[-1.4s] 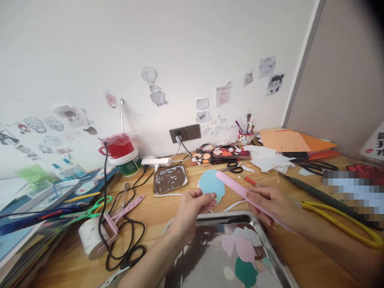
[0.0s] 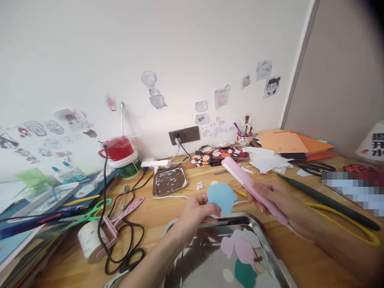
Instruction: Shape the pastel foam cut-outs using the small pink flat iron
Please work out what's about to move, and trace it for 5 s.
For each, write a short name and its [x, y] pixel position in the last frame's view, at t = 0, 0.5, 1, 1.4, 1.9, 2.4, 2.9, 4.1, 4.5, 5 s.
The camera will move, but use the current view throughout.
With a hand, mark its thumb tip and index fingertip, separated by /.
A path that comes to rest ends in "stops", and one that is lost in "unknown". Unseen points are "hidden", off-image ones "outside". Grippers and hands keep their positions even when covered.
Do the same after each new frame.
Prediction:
pink flat iron: [252, 188] [264, 184] [250, 183] [244, 192] [237, 200] [243, 192] [237, 197] [253, 183] [249, 189] [246, 194]
blue foam cut-out: [221, 198] [228, 201] [217, 191] [213, 186] [218, 188] [213, 186] [218, 187] [218, 195] [223, 196] [213, 187]
left hand: [221, 210]/[222, 210] [226, 215]/[229, 215] [220, 203]/[218, 200] [215, 196]/[212, 193] [220, 200]/[219, 202] [216, 197]/[215, 199] [217, 196]/[214, 201] [218, 199]/[218, 198] [208, 191]/[211, 183] [206, 187]/[202, 181]
right hand: [250, 184]/[251, 200] [260, 182]/[250, 178] [255, 183]/[249, 197] [247, 198]/[236, 190] [243, 208]/[235, 203] [246, 195]/[242, 201] [244, 206]/[236, 200] [256, 183]/[248, 191] [251, 187]/[246, 197] [246, 194]/[240, 199]

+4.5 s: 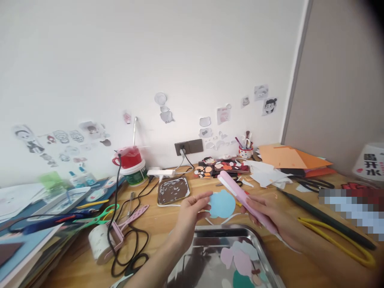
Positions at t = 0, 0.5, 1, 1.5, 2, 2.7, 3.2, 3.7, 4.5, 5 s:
pink flat iron: [245, 200] [243, 204] [237, 206] [235, 212] [238, 207] [245, 196] [247, 192] [245, 196] [232, 185] [217, 180]
blue foam cut-out: [222, 205] [213, 196] [213, 197] [210, 203] [218, 219] [226, 214] [210, 186] [205, 186] stops
mint green round foam cut-out: [214, 209] [214, 209] [214, 209] [214, 209] [214, 209] [214, 209] [214, 209] [215, 209] [195, 181] [192, 174]
left hand: [209, 200]/[212, 193] [207, 196]/[204, 190] [209, 197]/[204, 195] [202, 191]/[203, 198] [189, 185]/[196, 204] [222, 223]/[226, 221] [206, 180]/[206, 181] [218, 221]/[212, 204] [190, 177]/[190, 174] [189, 175]/[189, 177]
right hand: [247, 198]/[242, 207] [243, 204]/[238, 209] [241, 211]/[232, 203] [240, 219]/[230, 213] [240, 212]/[243, 223] [245, 196]/[243, 207] [248, 192]/[248, 204] [245, 196]/[247, 208] [233, 187]/[230, 197] [217, 183]/[214, 179]

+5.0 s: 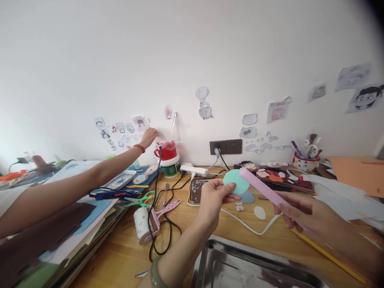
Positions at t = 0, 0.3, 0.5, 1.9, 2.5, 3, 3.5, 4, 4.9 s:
pink flat iron: [274, 198] [269, 200] [270, 200] [276, 197] [275, 203] [274, 203] [279, 198] [276, 202] [273, 207]
mint green round foam cut-out: [236, 182] [248, 187] [250, 188] [252, 190] [259, 197] [257, 197] [250, 187] [256, 189] [262, 193]
left hand: [236, 183]/[234, 185] [244, 188]/[247, 193] [252, 198]/[245, 194] [253, 200]/[248, 201] [250, 198]/[250, 199] [260, 207]/[256, 205] [242, 191]/[243, 192] [252, 198]/[249, 201] [257, 204]/[252, 205]
right hand: [276, 203]/[266, 193] [272, 204]/[264, 203] [274, 204]/[266, 202] [283, 203]/[278, 210] [282, 210]/[267, 202] [283, 210]/[267, 203] [287, 206]/[276, 206] [283, 208]/[272, 208] [280, 212]/[268, 207]

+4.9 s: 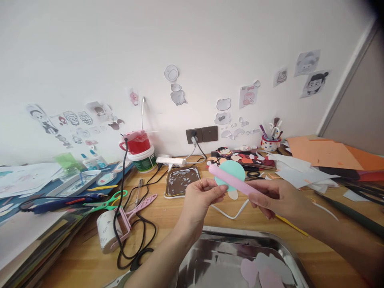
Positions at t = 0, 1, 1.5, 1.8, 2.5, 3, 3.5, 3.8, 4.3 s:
pink flat iron: [242, 187] [250, 180] [258, 174] [242, 189] [261, 170] [245, 185] [259, 175] [246, 186] [243, 188]
mint green round foam cut-out: [230, 176] [229, 177] [221, 172] [227, 176] [222, 172] [227, 177] [222, 176] [226, 183] [224, 183]
left hand: [227, 187]/[223, 188] [226, 186]/[221, 190] [220, 181]/[216, 184] [224, 185]/[220, 189] [221, 183]/[217, 186] [225, 187]/[222, 192] [219, 183]/[216, 183] [218, 183]/[217, 182] [228, 192]/[226, 187]
right hand: [247, 191]/[238, 188] [254, 183]/[259, 198] [259, 175]/[264, 193] [248, 192]/[239, 194] [263, 171]/[266, 188] [252, 188]/[249, 199] [261, 174]/[264, 191] [254, 190]/[244, 192] [250, 194]/[243, 196]

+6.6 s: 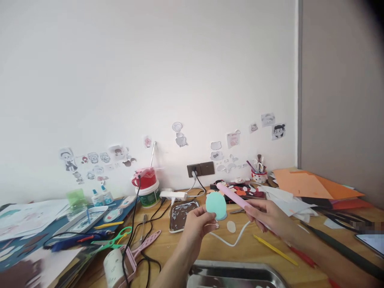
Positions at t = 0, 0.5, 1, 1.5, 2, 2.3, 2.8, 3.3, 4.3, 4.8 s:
pink flat iron: [242, 204] [233, 214] [243, 200] [241, 202] [248, 195] [244, 202] [231, 222] [247, 217] [243, 224] [233, 230]
mint green round foam cut-out: [216, 206] [222, 207] [217, 201] [210, 202] [206, 197] [203, 198] [220, 216] [215, 211] [220, 215] [214, 217]
left hand: [218, 213]/[215, 215] [220, 214]/[218, 216] [217, 208]/[211, 211] [209, 207]/[206, 212] [206, 203]/[202, 207] [203, 205]/[201, 207] [219, 225]/[216, 225] [212, 217]/[211, 217] [219, 228]/[216, 224] [219, 224]/[215, 226]
right hand: [245, 205]/[248, 217] [241, 219]/[231, 219] [243, 200]/[248, 213] [242, 205]/[238, 208] [248, 194]/[251, 206] [245, 199]/[246, 213] [237, 229]/[230, 227] [251, 220]/[251, 229] [248, 228]/[253, 245] [242, 237]/[233, 234]

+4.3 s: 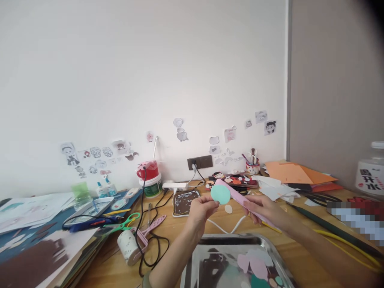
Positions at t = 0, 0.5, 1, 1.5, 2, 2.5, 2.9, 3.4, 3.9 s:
pink flat iron: [239, 198] [231, 205] [236, 202] [244, 197] [237, 207] [244, 199] [236, 209] [242, 203] [241, 206]
mint green round foam cut-out: [220, 194] [215, 196] [225, 200] [222, 196] [225, 200] [221, 196] [228, 201] stops
left hand: [219, 203]/[216, 201] [220, 201]/[216, 203] [225, 208]/[221, 210] [221, 205]/[218, 205] [226, 209]/[222, 211] [220, 205]/[217, 205] [227, 211]/[223, 212] [224, 209]/[220, 209] [223, 209]/[221, 209]
right hand: [242, 200]/[246, 213] [238, 208]/[230, 209] [240, 205]/[237, 211] [248, 199]/[252, 211] [243, 211]/[238, 213] [249, 203]/[251, 214] [241, 215]/[233, 211] [245, 206]/[243, 212] [246, 211]/[243, 215]

